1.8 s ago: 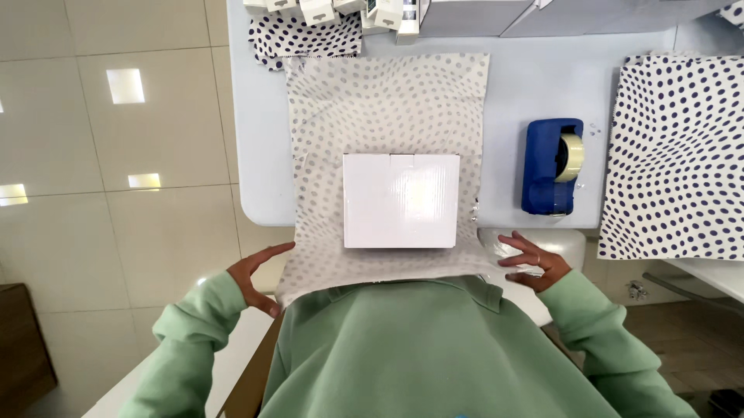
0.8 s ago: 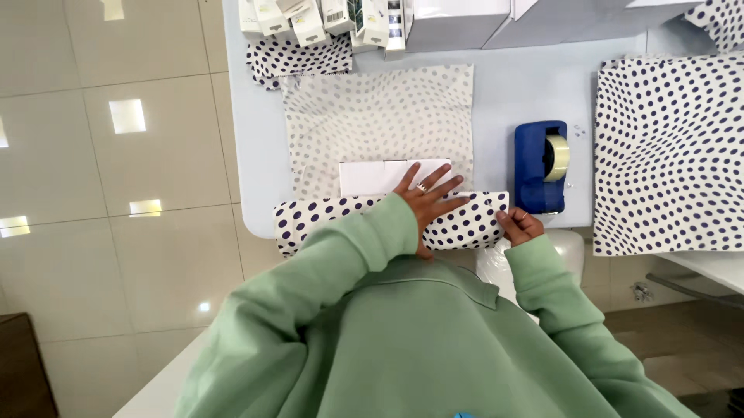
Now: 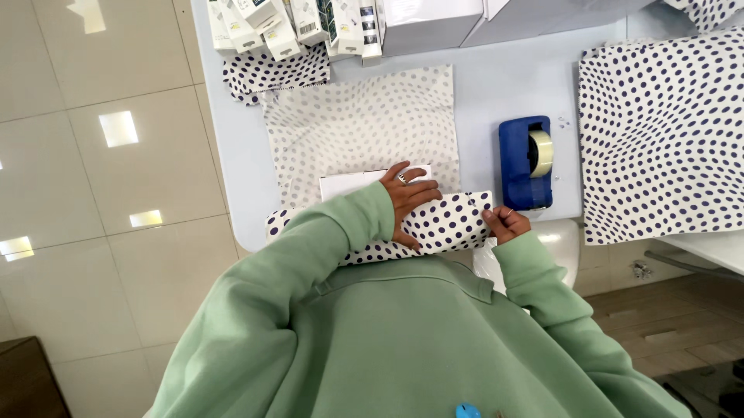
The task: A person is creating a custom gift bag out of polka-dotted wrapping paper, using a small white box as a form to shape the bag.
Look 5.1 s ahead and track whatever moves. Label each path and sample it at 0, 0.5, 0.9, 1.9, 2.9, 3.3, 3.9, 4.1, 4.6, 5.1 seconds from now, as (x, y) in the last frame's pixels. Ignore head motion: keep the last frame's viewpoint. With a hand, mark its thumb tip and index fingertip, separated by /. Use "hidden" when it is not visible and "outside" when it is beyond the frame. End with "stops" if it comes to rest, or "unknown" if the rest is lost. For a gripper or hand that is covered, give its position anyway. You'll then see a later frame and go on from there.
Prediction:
small white cardboard box: (370, 186) (370, 186) (370, 186) (370, 186) (370, 186) (370, 186) (370, 186) (370, 186) (370, 186) (388, 197)
left hand: (419, 252)/(438, 196) (413, 260)/(421, 214) (422, 253)/(421, 210) (402, 242)/(401, 194) (401, 240)/(399, 195) (326, 200)/(331, 174) (262, 203)/(262, 196) (272, 215)/(265, 200) (317, 217)/(311, 202) (341, 178)/(341, 169)
right hand: (487, 210)/(489, 219) (485, 197)/(490, 199) (376, 114)/(367, 70) (393, 184)/(388, 182) (409, 255)/(381, 179) (414, 247)/(381, 179) (412, 248)/(383, 180) (403, 230)/(417, 158) (448, 178)/(449, 164) (436, 176)/(438, 165)

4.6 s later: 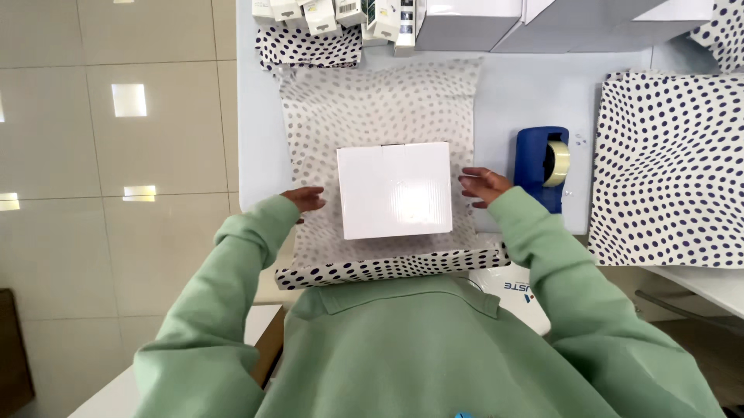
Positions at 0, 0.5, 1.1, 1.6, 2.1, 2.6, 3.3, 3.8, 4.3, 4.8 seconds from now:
small white cardboard box: (395, 190) (402, 190) (403, 193) (401, 181) (401, 181) (401, 181) (396, 181) (397, 181) (393, 162) (393, 162)
polka-dot wrapping paper sheet: (384, 174) (384, 174) (394, 168) (390, 165) (392, 164) (386, 178) (387, 157) (387, 157) (392, 171) (387, 168)
left hand: (326, 202)/(321, 188) (353, 169)/(353, 162) (334, 156)/(345, 173) (342, 243)/(333, 191) (310, 227)/(306, 220) (404, 261)/(406, 223) (346, 201)/(333, 198) (358, 249)/(337, 204) (330, 187)/(320, 176) (401, 236)/(404, 193)
right hand: (461, 181)/(463, 169) (447, 180)/(450, 171) (449, 176)/(449, 160) (494, 259)/(472, 213) (503, 228)/(501, 213) (490, 186)/(492, 189) (453, 200)/(455, 194) (441, 232)/(456, 198) (487, 186)/(494, 183) (494, 169)/(497, 176)

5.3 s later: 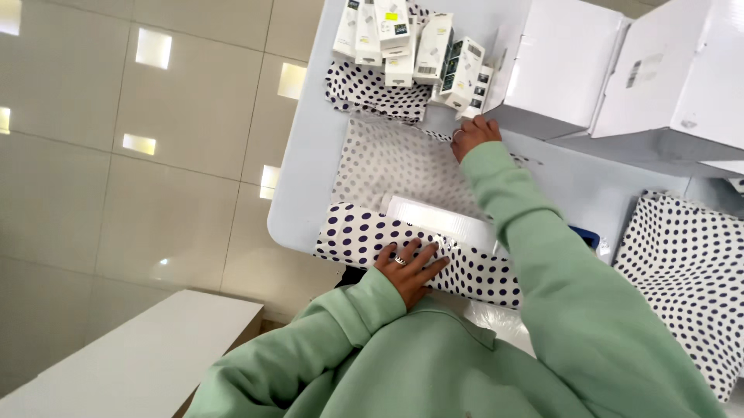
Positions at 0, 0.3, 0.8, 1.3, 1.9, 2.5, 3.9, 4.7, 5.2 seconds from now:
small white cardboard box: (437, 223) (437, 223) (437, 223) (437, 223) (437, 223) (437, 223) (449, 243) (441, 211) (430, 213)
polka-dot wrapping paper sheet: (418, 221) (427, 232) (429, 234) (425, 240) (438, 234) (444, 226) (420, 251) (426, 209) (426, 209)
left hand: (431, 287)/(447, 259) (436, 277)/(444, 250) (433, 279)/(438, 246) (431, 280)/(437, 246) (384, 265)/(384, 216) (361, 235)/(369, 235) (299, 287)/(300, 292) (387, 236)/(377, 224) (347, 313)/(368, 234)
right hand: (451, 142)/(459, 139) (453, 229)/(458, 222) (468, 239)/(458, 232) (539, 279)/(528, 266) (428, 277)/(434, 224) (420, 278)/(438, 224) (478, 282)/(492, 262) (458, 272)/(480, 263) (456, 349)/(465, 304)

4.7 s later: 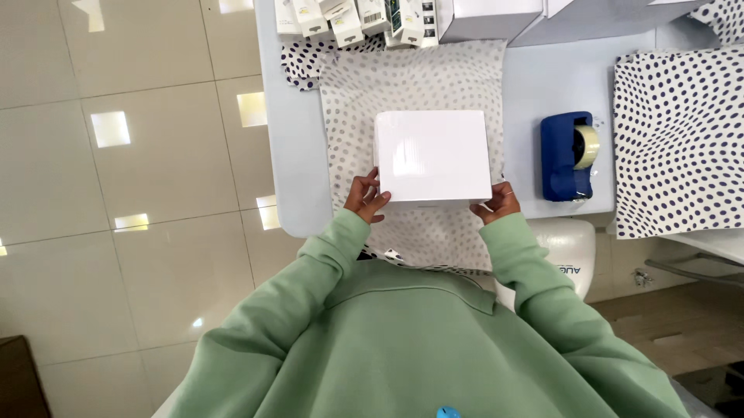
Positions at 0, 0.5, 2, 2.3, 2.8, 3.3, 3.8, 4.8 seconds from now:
polka-dot wrapping paper sheet: (416, 157) (416, 157) (422, 161) (429, 168) (440, 166) (436, 183) (450, 180) (436, 179)
left hand: (391, 192)/(378, 186) (382, 271)/(374, 199) (440, 220)/(458, 183) (434, 219)/(456, 177) (454, 225)/(450, 157) (433, 237)/(449, 179) (422, 166)/(435, 146) (441, 213)/(450, 169)
right hand: (470, 206)/(487, 189) (496, 276)/(488, 234) (426, 69)/(427, 55) (440, 132)/(446, 127) (443, 132)/(442, 125) (444, 64)/(436, 58) (450, 166)/(447, 164) (510, 184)/(508, 181)

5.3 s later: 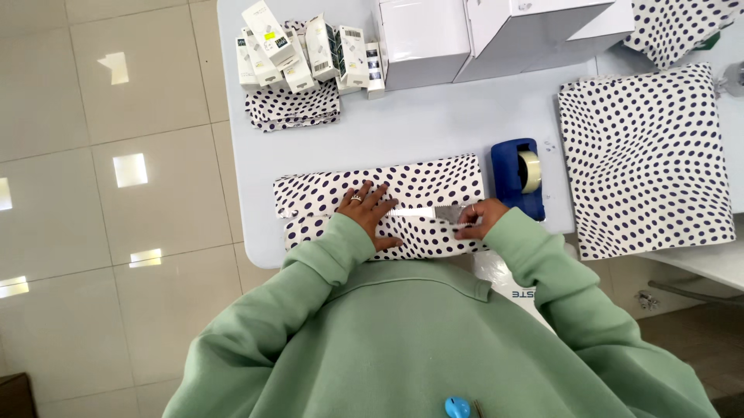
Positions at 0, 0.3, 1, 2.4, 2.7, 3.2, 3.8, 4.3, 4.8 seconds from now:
left hand: (401, 243)/(395, 201) (391, 240)/(384, 220) (388, 224)/(376, 213) (390, 257)/(389, 222) (391, 258)/(395, 221) (384, 258)/(397, 215) stops
right hand: (455, 238)/(459, 227) (458, 228)/(465, 221) (471, 208)/(482, 183) (389, 216)/(402, 210) (395, 199)/(392, 187) (532, 208)/(536, 204) (518, 208)/(523, 213) (523, 213)/(524, 211) (524, 214)/(559, 204)

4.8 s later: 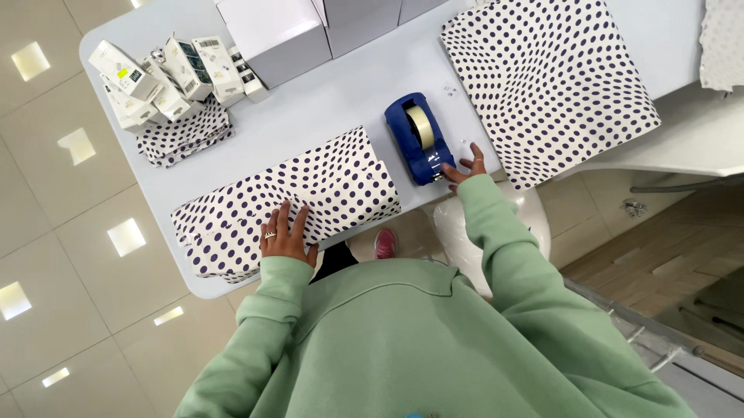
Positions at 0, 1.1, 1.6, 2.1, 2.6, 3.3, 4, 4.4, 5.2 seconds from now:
polka-dot wrapping paper sheet: (287, 203) (291, 207) (285, 207) (284, 209) (281, 210) (274, 212) (275, 211) (281, 209) (283, 209)
strip of clear tape: (436, 164) (441, 182) (432, 182) (282, 195) (277, 196) (278, 212) (279, 205) (284, 205) (287, 204)
left hand: (314, 248)/(306, 208) (318, 249)/(310, 207) (317, 248)/(304, 205) (320, 248)/(300, 208) (318, 247)/(290, 217) (275, 220)/(275, 215) (281, 230)/(240, 197) (283, 228)/(261, 197) (284, 206)/(273, 208)
right hand: (442, 166)/(477, 144) (433, 189)/(440, 183) (435, 192)/(447, 152) (285, 201)/(276, 186) (284, 200)/(276, 186) (292, 213)/(279, 200) (293, 198)/(288, 185) (300, 180)/(295, 170) (291, 193)/(280, 169)

